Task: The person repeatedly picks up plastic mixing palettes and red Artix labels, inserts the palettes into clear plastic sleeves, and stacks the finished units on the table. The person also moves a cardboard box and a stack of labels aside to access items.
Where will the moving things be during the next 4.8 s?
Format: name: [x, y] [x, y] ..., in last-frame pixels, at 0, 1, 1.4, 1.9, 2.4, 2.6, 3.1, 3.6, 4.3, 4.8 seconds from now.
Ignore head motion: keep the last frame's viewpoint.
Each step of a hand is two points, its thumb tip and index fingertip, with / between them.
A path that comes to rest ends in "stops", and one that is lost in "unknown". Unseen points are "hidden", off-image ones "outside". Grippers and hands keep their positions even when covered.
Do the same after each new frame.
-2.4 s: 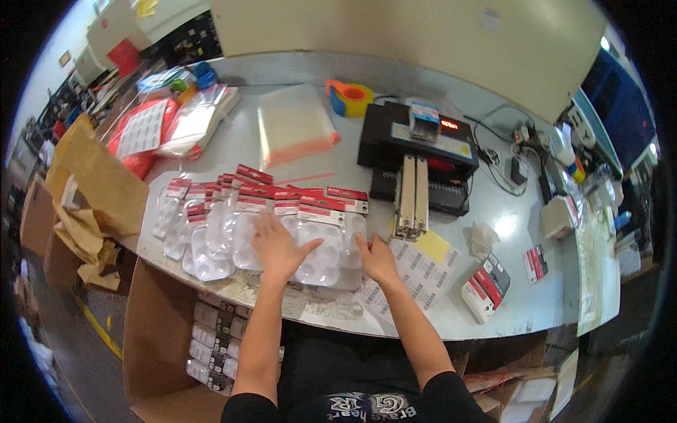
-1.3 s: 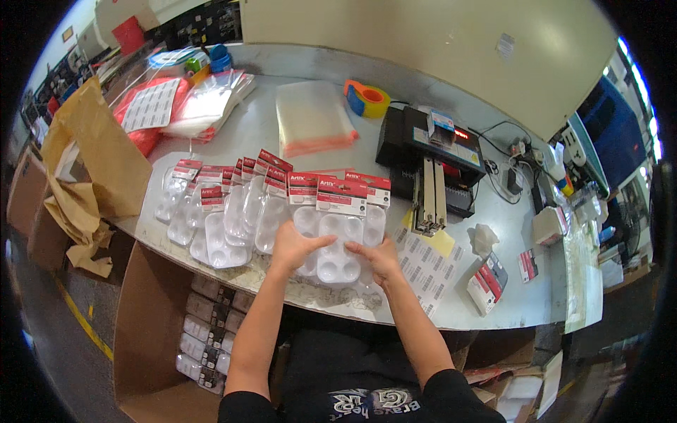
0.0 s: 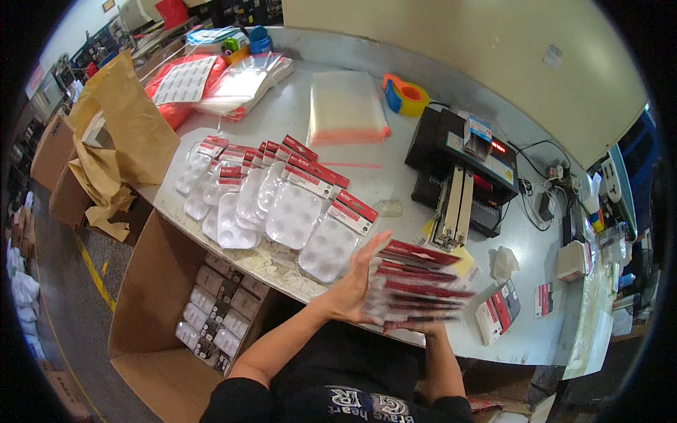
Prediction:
stack of packaged white palettes with red Artix labels: [415, 286] [411, 269] [416, 270] [417, 271] [418, 269] [418, 268] [419, 268] [357, 252] [299, 207] [338, 242]
small bunch of packaged white palettes with red labels: [334, 241] [327, 211] [380, 235] [336, 190] [352, 201] [373, 219] [370, 230] hidden hidden hidden
left hand: [385, 323]/[375, 243] [334, 225]/[292, 196] [371, 253]/[350, 222] [339, 224]/[310, 198] [353, 223]/[322, 184] [359, 231]/[354, 199] [358, 262]/[341, 219] [331, 251]/[309, 225] [262, 204]/[274, 192] [301, 287]/[314, 237]
right hand: [387, 330]/[386, 287] [382, 302]/[405, 276] [384, 308]/[406, 278] [384, 310]/[405, 277] [391, 307]/[402, 279] [386, 307]/[404, 278] [387, 305]/[402, 283] [354, 305]/[358, 263] [292, 251]/[306, 199] [332, 306]/[347, 238]

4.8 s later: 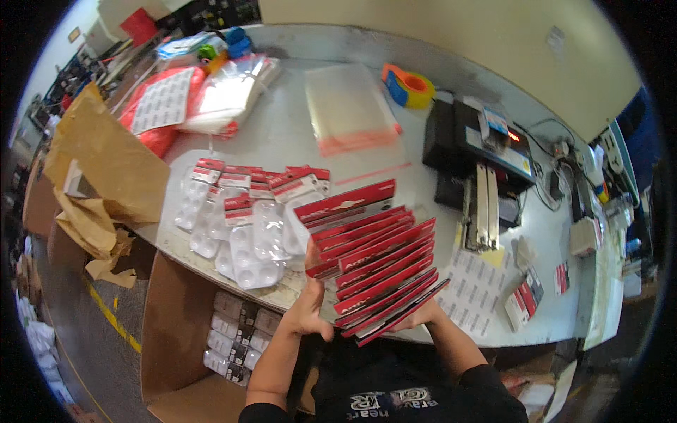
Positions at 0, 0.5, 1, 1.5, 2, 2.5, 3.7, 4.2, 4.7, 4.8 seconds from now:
stack of packaged white palettes with red Artix labels: [372, 264] [383, 271] [364, 266] [361, 328] [380, 339] [393, 332] [393, 321] [277, 323] [278, 312] [280, 309]
clear plastic bag with red strip: [354, 129] [354, 129] [354, 129] [354, 129] [354, 129] [354, 129] [354, 129] [354, 129] [367, 157] [373, 185]
left hand: [344, 321]/[346, 262] [375, 330]/[379, 273] [375, 321]/[371, 273] [362, 354]/[374, 305] [351, 365]/[368, 318] [353, 363]/[374, 320] [370, 368]/[384, 310] [316, 364]/[318, 319] [297, 351]/[300, 317] [298, 350]/[301, 317]
right hand: [376, 330]/[379, 257] [391, 341]/[406, 260] [382, 320]/[410, 250] [419, 344]/[424, 328] [424, 347]/[428, 341] [426, 360]/[431, 347] [407, 369]/[403, 357] [325, 264]/[339, 226] [375, 211]/[371, 187] [383, 238]/[376, 213]

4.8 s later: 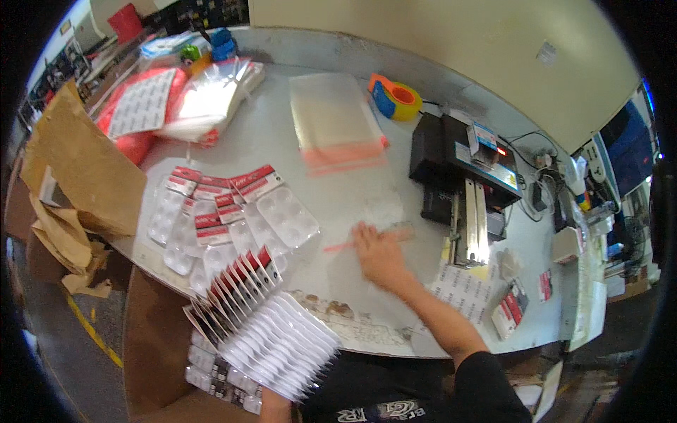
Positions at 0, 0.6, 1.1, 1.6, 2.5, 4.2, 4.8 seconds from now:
stack of packaged white palettes with red Artix labels: [264, 328] [262, 340] [379, 372] [381, 377] [378, 374] [359, 369] [344, 370]
clear plastic bag with red strip: [358, 199] [366, 235] [386, 270] [384, 286] [363, 282] [391, 279] [387, 283]
left hand: [286, 370]/[286, 336] [271, 384]/[268, 349] [365, 414]/[347, 347] outside/[344, 361] [366, 418]/[335, 351] [361, 415]/[338, 370] [354, 408]/[312, 360]
right hand: [368, 253]/[361, 228] [387, 252]/[386, 251] [395, 310]/[395, 309] [401, 326]/[402, 322] [394, 328]/[395, 325] [408, 345]/[408, 336] [392, 346]/[399, 341]

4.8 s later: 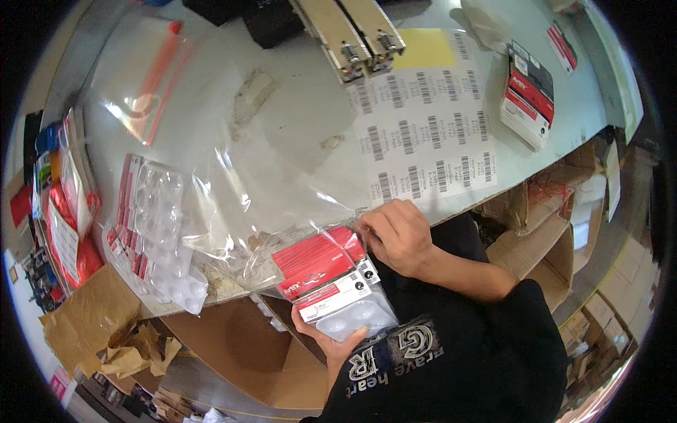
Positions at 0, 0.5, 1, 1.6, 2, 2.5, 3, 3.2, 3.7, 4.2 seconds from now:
stack of packaged white palettes with red Artix labels: [333, 288] [324, 306] [351, 282] [357, 276] [359, 277] [368, 285] [397, 265] [439, 244] [372, 224] [326, 219]
clear plastic bag with red strip: [275, 185] [268, 196] [298, 188] [293, 194] [308, 192] [311, 206] [553, 220] [650, 192] [493, 114] [348, 77]
left hand: [367, 327]/[293, 300] [369, 335]/[308, 301] [375, 310]/[303, 275] [375, 307]/[302, 272] [372, 307]/[302, 268] [387, 326]/[341, 272] [391, 366]/[276, 293] [429, 365]/[261, 270] [408, 309]/[258, 287] [372, 328]/[250, 264]
right hand: [369, 232]/[370, 226] [383, 285]/[379, 274] [365, 288]/[347, 272] [368, 298]/[355, 289] [389, 271]/[394, 245] [381, 317]/[363, 274] [419, 276]/[378, 212] [461, 276]/[398, 170] [414, 283]/[355, 204] [396, 291]/[341, 197]

